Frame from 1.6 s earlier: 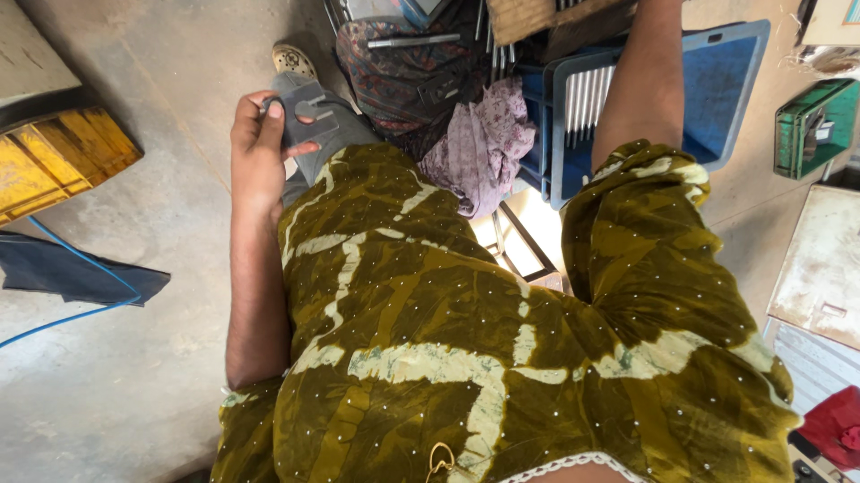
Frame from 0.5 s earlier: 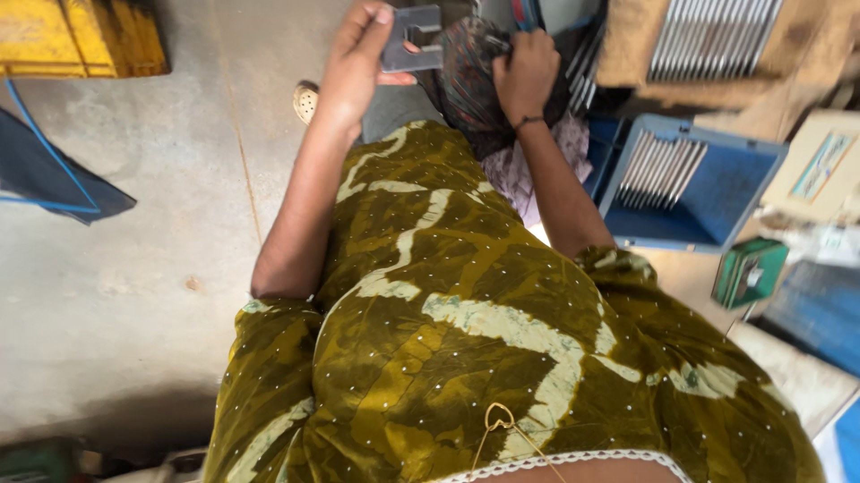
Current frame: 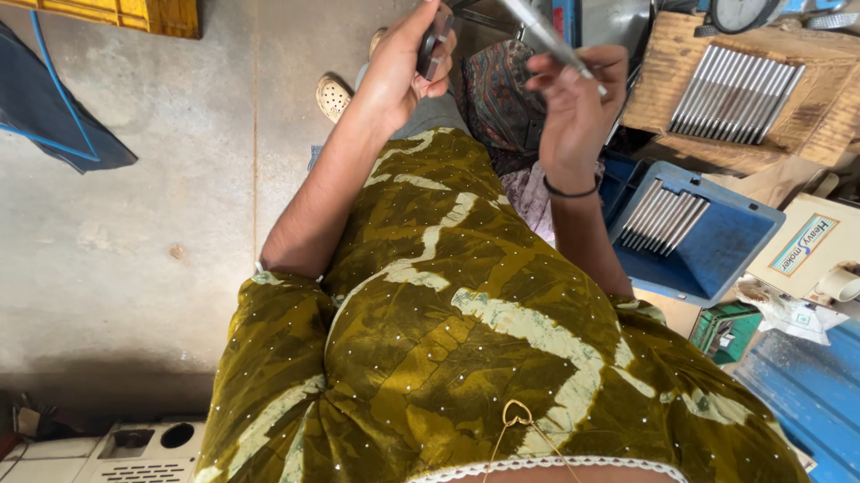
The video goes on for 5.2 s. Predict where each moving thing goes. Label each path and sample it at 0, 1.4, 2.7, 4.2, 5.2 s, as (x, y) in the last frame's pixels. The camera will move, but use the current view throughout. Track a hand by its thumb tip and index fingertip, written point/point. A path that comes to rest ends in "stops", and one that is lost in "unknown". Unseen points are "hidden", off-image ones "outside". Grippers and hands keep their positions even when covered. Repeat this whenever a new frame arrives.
grey metal snap gauge plate: (433, 43) (468, 81) (458, 74) hidden (504, 77)
polished steel rod: (551, 40) (462, 85) (478, 98) (533, 134) (524, 77)
left hand: (428, 0)/(442, 31) (471, 28)/(472, 64) (448, 30)/(459, 49) (473, 57)/(471, 79) (499, 77)/(507, 68)
right hand: (572, 71)/(578, 64) (472, 104)/(474, 96) (467, 108)/(478, 112) (521, 127)/(538, 138) (494, 96)/(499, 101)

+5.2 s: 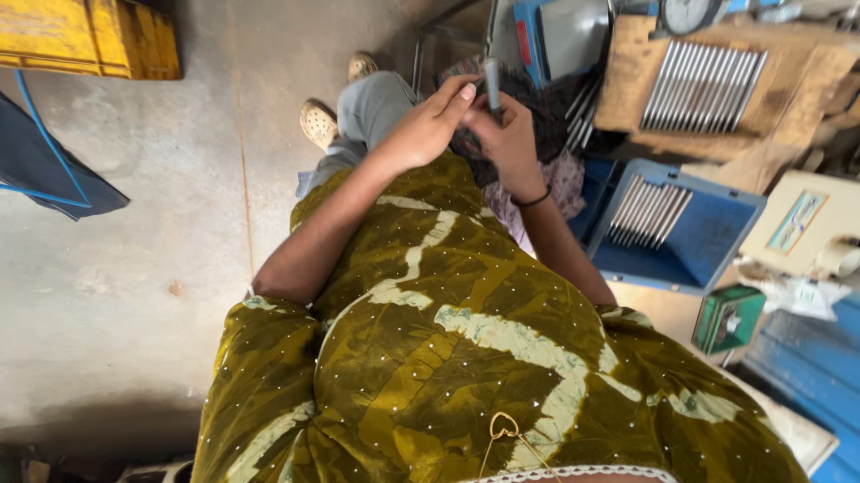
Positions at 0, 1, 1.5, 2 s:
grey metal snap gauge plate: (474, 91) (446, 115) (454, 117) (468, 97)
polished steel rod: (493, 90) (450, 109) (449, 118) (467, 114)
left hand: (469, 92)/(477, 82) (441, 49)/(456, 92) (449, 64)/(470, 95) (446, 89)/(452, 87)
right hand: (466, 111)/(472, 114) (472, 117)/(474, 109) (461, 126)/(465, 125) (453, 123)/(459, 110)

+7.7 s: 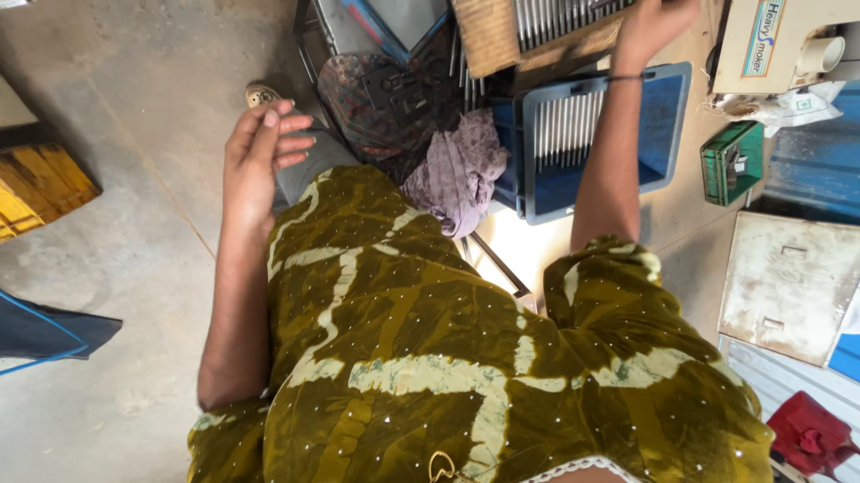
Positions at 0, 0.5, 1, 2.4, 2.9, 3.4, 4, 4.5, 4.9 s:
lilac floral rag: (457, 172) (457, 172) (457, 172) (271, 175) (153, 124) (111, 167) (201, 87) (165, 18) (192, 44)
left hand: (271, 113)/(287, 105) (305, 135)/(318, 130) (297, 118)/(315, 113) (281, 125)/(217, 103) (165, 82)/(152, 19) (34, 108)/outside (284, 105)/(153, 98) (194, 35)/outside (219, 49)/outside

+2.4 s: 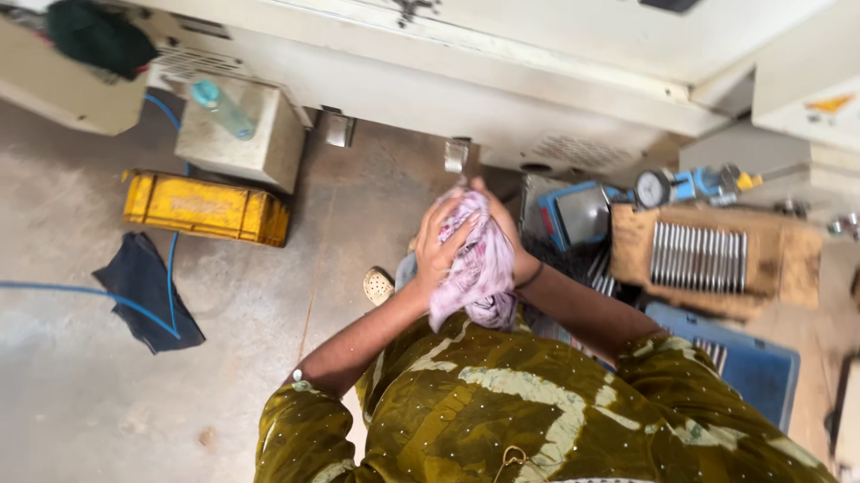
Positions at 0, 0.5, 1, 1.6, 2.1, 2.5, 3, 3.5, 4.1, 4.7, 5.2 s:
lilac floral rag: (473, 262) (430, 207) (409, 211) (478, 200) (464, 172) (470, 186) (485, 206) (472, 207) (499, 185) (503, 176) (467, 186)
left hand: (488, 242)/(472, 212) (449, 193)/(457, 170) (398, 174)/(393, 142) (515, 226)/(485, 184) (470, 184)/(486, 149) (474, 195)/(494, 153) (484, 228)/(483, 173) (498, 210)/(456, 169) (485, 210)/(462, 170) (498, 199)/(483, 166) (475, 205)/(457, 178)
right hand: (483, 210)/(466, 185) (436, 226)/(429, 197) (452, 205)/(461, 161) (486, 205)/(464, 177) (458, 173)/(450, 153) (446, 184)/(468, 140) (511, 210)/(484, 178) (474, 192)/(443, 178) (483, 173)/(466, 150) (482, 172)/(461, 151) (498, 190)/(478, 166)

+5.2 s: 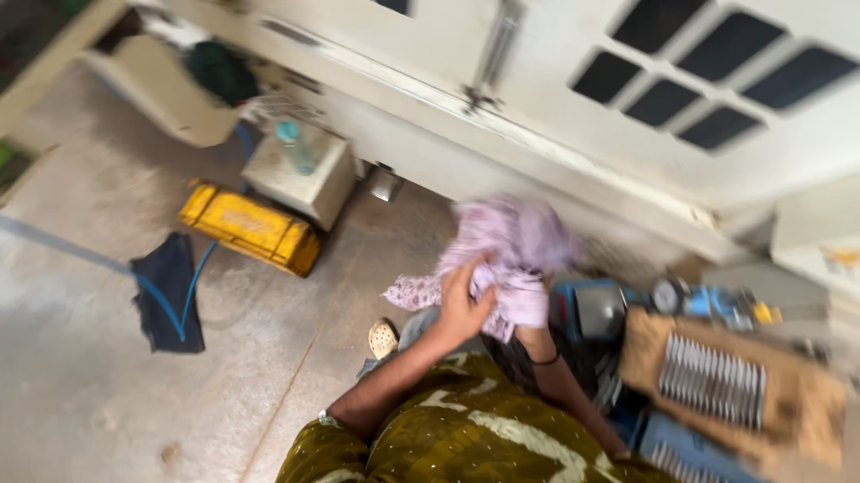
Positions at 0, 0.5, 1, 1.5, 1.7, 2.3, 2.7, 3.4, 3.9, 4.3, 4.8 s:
lilac floral rag: (500, 262) (480, 286) (499, 285) (625, 405) (595, 441) (580, 437) stops
polished steel rod: hidden hidden hidden hidden hidden hidden hidden outside outside (618, 333) (589, 256)
left hand: (503, 281)/(491, 253) (477, 307)/(469, 277) (483, 295)/(493, 292) (520, 424)/(539, 423) (526, 383)/(522, 377) (512, 296)/(517, 306) (515, 311)/(521, 319) (522, 314)/(529, 328) (520, 319)/(531, 319) (573, 347)/(599, 322) (588, 268)/(598, 243)
right hand: (526, 272)/(512, 247) (475, 306)/(473, 281) (478, 324)/(508, 294) (588, 423)/(605, 410) (528, 427)/(561, 417) outside (588, 461)/(585, 463) (625, 478)/(632, 474) outside (636, 345)/(626, 341) (554, 256)/(549, 245)

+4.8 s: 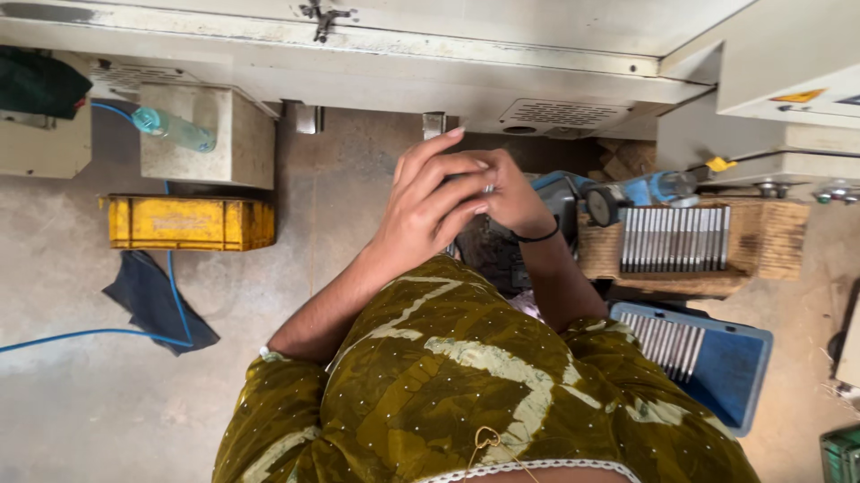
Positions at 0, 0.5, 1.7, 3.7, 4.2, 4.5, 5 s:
polished steel rod: (486, 189) (429, 185) (418, 223) (425, 242) stops
left hand: (485, 208)/(485, 181) (421, 165)/(425, 128) (403, 233)/(406, 218) (443, 232)/(442, 241) stops
right hand: (455, 194)/(446, 185) (429, 192)/(420, 181) (414, 219)/(404, 220) unknown

